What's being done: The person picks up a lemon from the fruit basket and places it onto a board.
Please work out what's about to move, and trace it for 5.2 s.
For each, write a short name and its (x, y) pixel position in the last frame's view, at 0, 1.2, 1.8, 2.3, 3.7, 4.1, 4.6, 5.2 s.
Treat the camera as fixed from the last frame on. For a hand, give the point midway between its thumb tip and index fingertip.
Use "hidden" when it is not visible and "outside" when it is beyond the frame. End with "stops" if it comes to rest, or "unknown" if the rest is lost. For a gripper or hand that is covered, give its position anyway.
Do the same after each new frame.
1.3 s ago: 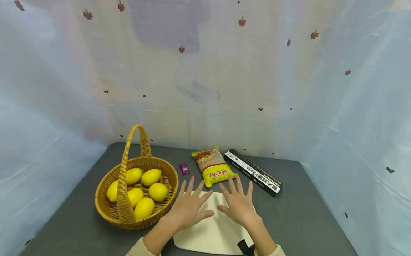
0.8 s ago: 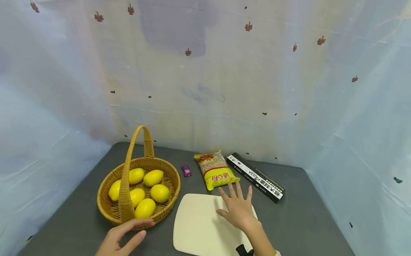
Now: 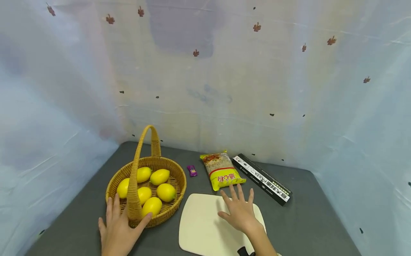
yellow lemon: (160, 177) (156, 179) (157, 179) (157, 180) (177, 170) (213, 187) (249, 209) (252, 215)
right hand: (216, 203) (153, 180) (145, 173) (149, 177) (170, 167) (207, 182) (241, 203) (243, 209)

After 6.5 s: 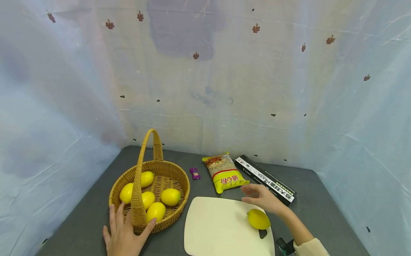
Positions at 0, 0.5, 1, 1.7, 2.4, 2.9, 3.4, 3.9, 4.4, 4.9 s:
yellow lemon: (146, 179) (146, 179) (146, 179) (146, 179) (146, 179) (146, 179) (146, 182) (146, 183) (146, 183) (150, 188)
right hand: (239, 194) (219, 184) (203, 179) (177, 176) (142, 175) (135, 172) (134, 175) (131, 178) (135, 184) (137, 191)

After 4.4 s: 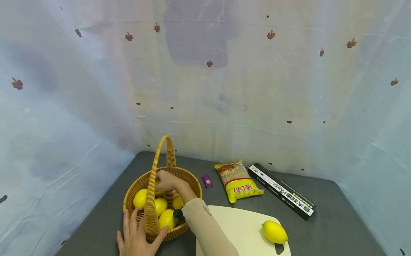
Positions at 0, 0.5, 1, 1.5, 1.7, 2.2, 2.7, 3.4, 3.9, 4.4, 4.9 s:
yellow lemon: (159, 188) (162, 194) (163, 190) (170, 183) (176, 182) (199, 187) (223, 197) (241, 217) (242, 223) stops
right hand: (148, 189) (150, 196) (151, 190) (159, 182) (166, 180) (192, 184) (215, 193) (232, 213) (234, 220) stops

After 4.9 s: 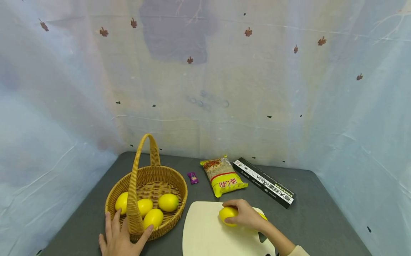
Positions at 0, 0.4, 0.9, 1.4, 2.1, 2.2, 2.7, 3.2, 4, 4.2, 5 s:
yellow lemon: (230, 216) (231, 214) (232, 211) (233, 209) stops
right hand: (220, 214) (221, 210) (222, 208) (224, 206) (226, 205) (226, 205) (224, 201) (207, 190) (174, 187) (166, 190) (154, 200)

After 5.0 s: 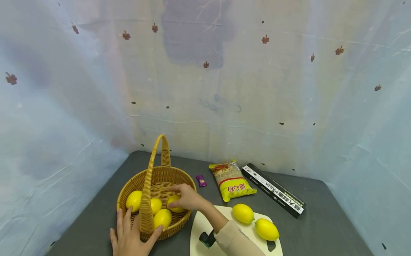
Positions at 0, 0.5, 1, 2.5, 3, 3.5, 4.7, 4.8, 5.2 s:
yellow lemon: (175, 203) (175, 203) (174, 205) (202, 201) (212, 212) (215, 214) stops
right hand: (164, 199) (165, 208) (166, 207) (195, 198) (204, 209) (208, 212) (206, 209) (206, 208) (205, 202)

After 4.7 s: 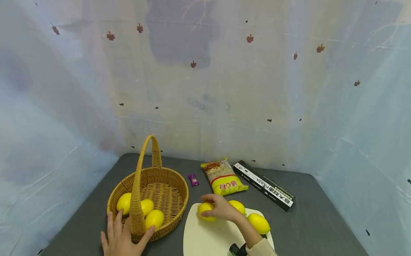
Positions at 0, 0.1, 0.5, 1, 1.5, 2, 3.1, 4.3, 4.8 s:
yellow lemon: (125, 203) (125, 203) (125, 203) (125, 203) (125, 203) (125, 203) (125, 203) hidden (131, 218)
right hand: (198, 207) (198, 206) (197, 200) (190, 193) (176, 187) (160, 182) (126, 190) unknown

